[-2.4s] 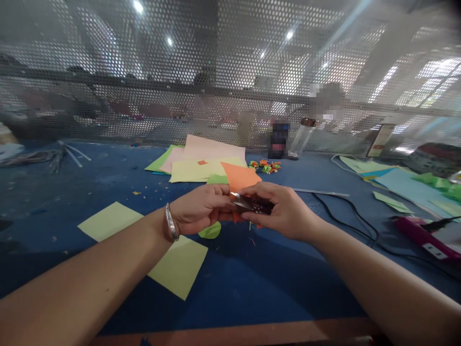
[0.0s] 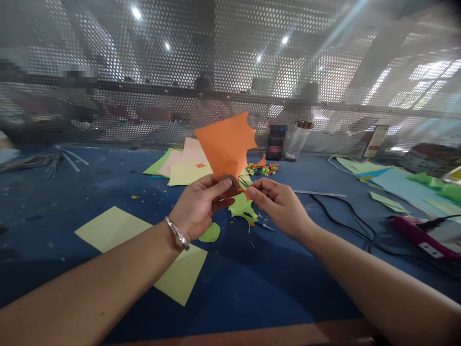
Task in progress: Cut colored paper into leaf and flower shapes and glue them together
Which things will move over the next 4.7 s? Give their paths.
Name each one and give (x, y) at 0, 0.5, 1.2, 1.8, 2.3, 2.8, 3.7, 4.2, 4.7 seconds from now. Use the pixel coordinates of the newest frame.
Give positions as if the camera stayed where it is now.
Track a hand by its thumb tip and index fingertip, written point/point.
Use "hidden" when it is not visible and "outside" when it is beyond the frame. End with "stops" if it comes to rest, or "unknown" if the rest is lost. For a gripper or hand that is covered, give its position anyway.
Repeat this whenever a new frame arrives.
orange paper sheet: (227, 148) (232, 172) (237, 172) (246, 169) (267, 150) (278, 161) (242, 167) (244, 169) (259, 171)
small dark thread snips: (250, 188) (253, 189) (255, 189) hidden hidden hidden (256, 197) stops
brown cardboard circle template: (230, 185) (235, 188) (237, 188) (236, 188) (235, 187) (234, 186) (227, 184) (228, 187) (237, 193)
left hand: (236, 180)/(234, 181) (242, 182)/(238, 180) (245, 184)/(242, 182) (244, 185)/(233, 168) (241, 188)/(224, 157) (243, 188)/(226, 162) (230, 186)/(226, 170) (236, 190)/(228, 172) (243, 194)/(231, 177)
right hand: (246, 189)/(250, 199) (249, 188)/(254, 201) (252, 188)/(259, 204) (250, 188)/(255, 205) (251, 188)/(255, 204) (252, 187)/(255, 197) (249, 183)/(251, 206) stops

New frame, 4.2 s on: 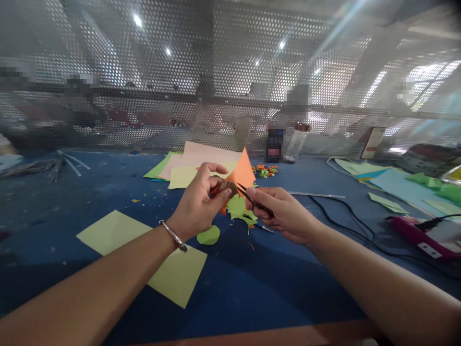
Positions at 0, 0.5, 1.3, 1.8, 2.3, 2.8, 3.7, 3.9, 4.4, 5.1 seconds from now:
orange paper sheet: (243, 172) (257, 174) (258, 174) (267, 177) (254, 182) (249, 184) (256, 188) (258, 189) (237, 187) (236, 189)
small dark thread snips: (254, 199) (253, 198) (249, 196) hidden hidden hidden (251, 195) (256, 197) (261, 191) (255, 190)
brown cardboard circle template: (228, 189) (236, 195) (236, 195) (236, 196) (236, 198) (236, 199) (233, 200) (235, 205) (236, 194) (236, 193)
left hand: (235, 192)/(227, 175) (242, 196)/(230, 180) (242, 195)/(238, 194) (243, 197)/(239, 195) (243, 200)/(241, 196) (243, 203)/(242, 199) (248, 211)/(242, 208) (244, 215)/(238, 215) (243, 191)/(240, 190) (246, 192)/(244, 192)
right hand: (247, 187)/(250, 209) (247, 190)/(252, 210) (246, 192)/(255, 211) (245, 195)/(255, 211) (246, 197)/(259, 213) (245, 200)/(257, 214) (243, 199)/(247, 204) (240, 205)/(246, 207) (246, 194)/(249, 200) (248, 192)/(257, 210)

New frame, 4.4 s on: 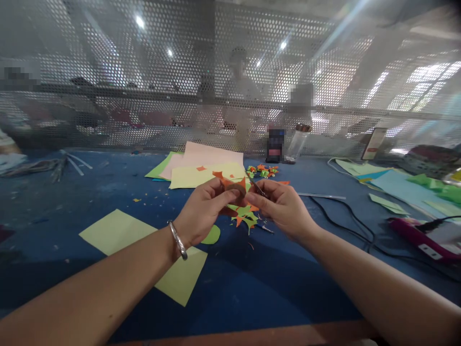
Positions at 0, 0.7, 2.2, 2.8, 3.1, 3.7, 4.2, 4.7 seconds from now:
orange paper sheet: (238, 186) (237, 189) (243, 199) (245, 199) (246, 201) (247, 200) stops
left hand: (243, 191)/(241, 190) (246, 192)/(244, 191) (244, 197)/(241, 198) (247, 200)/(245, 201) (245, 200)/(244, 200) (245, 201)/(245, 201) (246, 202)/(246, 202) (245, 205)/(246, 203)
right hand: (246, 194)/(249, 199) (248, 191)/(257, 209) (249, 195)/(261, 213) (249, 196)/(259, 213) (250, 197)/(260, 214) (250, 197)/(261, 214) (250, 198)/(261, 215) (250, 200)/(255, 214)

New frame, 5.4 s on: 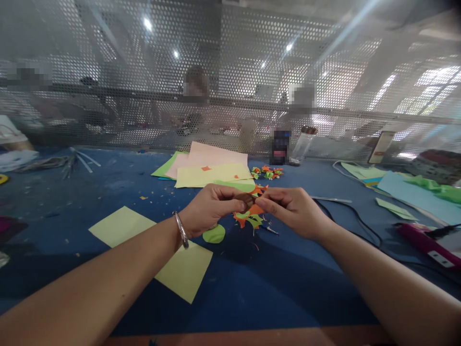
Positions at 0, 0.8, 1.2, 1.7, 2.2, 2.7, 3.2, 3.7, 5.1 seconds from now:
orange paper sheet: (256, 203) (255, 207) (255, 205) (255, 205) (250, 208) (247, 208) (226, 182) (213, 177) (209, 176)
small dark thread snips: hidden (263, 201) (264, 202) (266, 203) (267, 195) (266, 194) (262, 204) (258, 222) (260, 221)
brown cardboard circle template: (246, 201) (244, 204) (245, 205) (244, 205) (244, 230) (227, 248) (227, 248) (227, 248) (223, 231)
left hand: (250, 208)/(255, 204) (249, 211)/(252, 212) (248, 213)/(251, 213) (249, 212)/(250, 214) (244, 237)/(247, 236) (246, 224)/(232, 217) (218, 185)/(213, 187) (215, 195)/(209, 190) (214, 236)/(221, 221)
right hand: (257, 202)/(260, 215) (254, 204)/(268, 217) (254, 207)/(271, 218) (255, 206)/(270, 218) (259, 198)/(270, 211) (260, 198)/(275, 211) (249, 212)/(264, 218) (250, 227)/(266, 227) (252, 226)/(266, 225)

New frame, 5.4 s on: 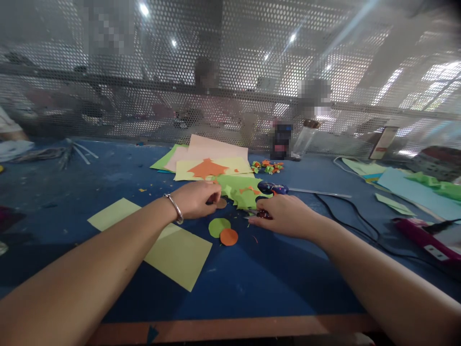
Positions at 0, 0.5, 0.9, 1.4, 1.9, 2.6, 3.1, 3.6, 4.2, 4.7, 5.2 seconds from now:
small dark thread snips: (259, 214) (261, 214) (261, 217) (260, 215) (270, 228) stops
green paper circle: (218, 227) (220, 228) (226, 191) (234, 188) (240, 193) (247, 193) (247, 194) (247, 192) (245, 195) (247, 196) (249, 200)
left hand: (217, 208)/(216, 206) (223, 234)/(222, 224) (233, 188)/(227, 186) (235, 190)/(231, 180) (247, 196)/(245, 194) (255, 200)/(254, 199) (248, 197)/(253, 202) (250, 198)/(250, 202) (246, 205)/(242, 206) (244, 205)/(241, 207) (244, 209)/(239, 209)
right hand: (251, 218)/(265, 218) (253, 219)/(266, 219) (253, 220)/(267, 219) (253, 216)/(264, 213) (253, 202)/(252, 203) (257, 197)/(258, 198) (256, 197)/(257, 195) (257, 197)/(258, 199) (255, 199)/(258, 201) (252, 205)/(256, 206) (254, 208)/(260, 210)

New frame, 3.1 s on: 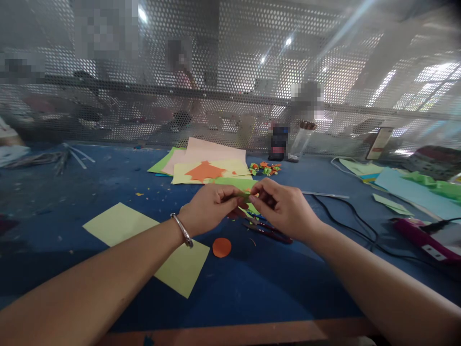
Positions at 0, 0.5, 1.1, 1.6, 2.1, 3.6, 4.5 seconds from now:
green paper circle: (244, 197) (244, 195) (242, 198) (245, 200) (246, 204) (249, 202) (239, 189)
left hand: (245, 201)/(250, 205) (247, 201)/(248, 205) (243, 209)/(239, 210) (241, 209)/(238, 211) (241, 213)/(236, 213) (250, 208)/(248, 199) (243, 191)/(237, 186)
right hand: (253, 200)/(254, 198) (254, 200)/(256, 202) (252, 202)/(255, 205) (250, 209)/(254, 210) (251, 212)/(257, 214) (256, 210)/(258, 215) (250, 203)/(244, 199)

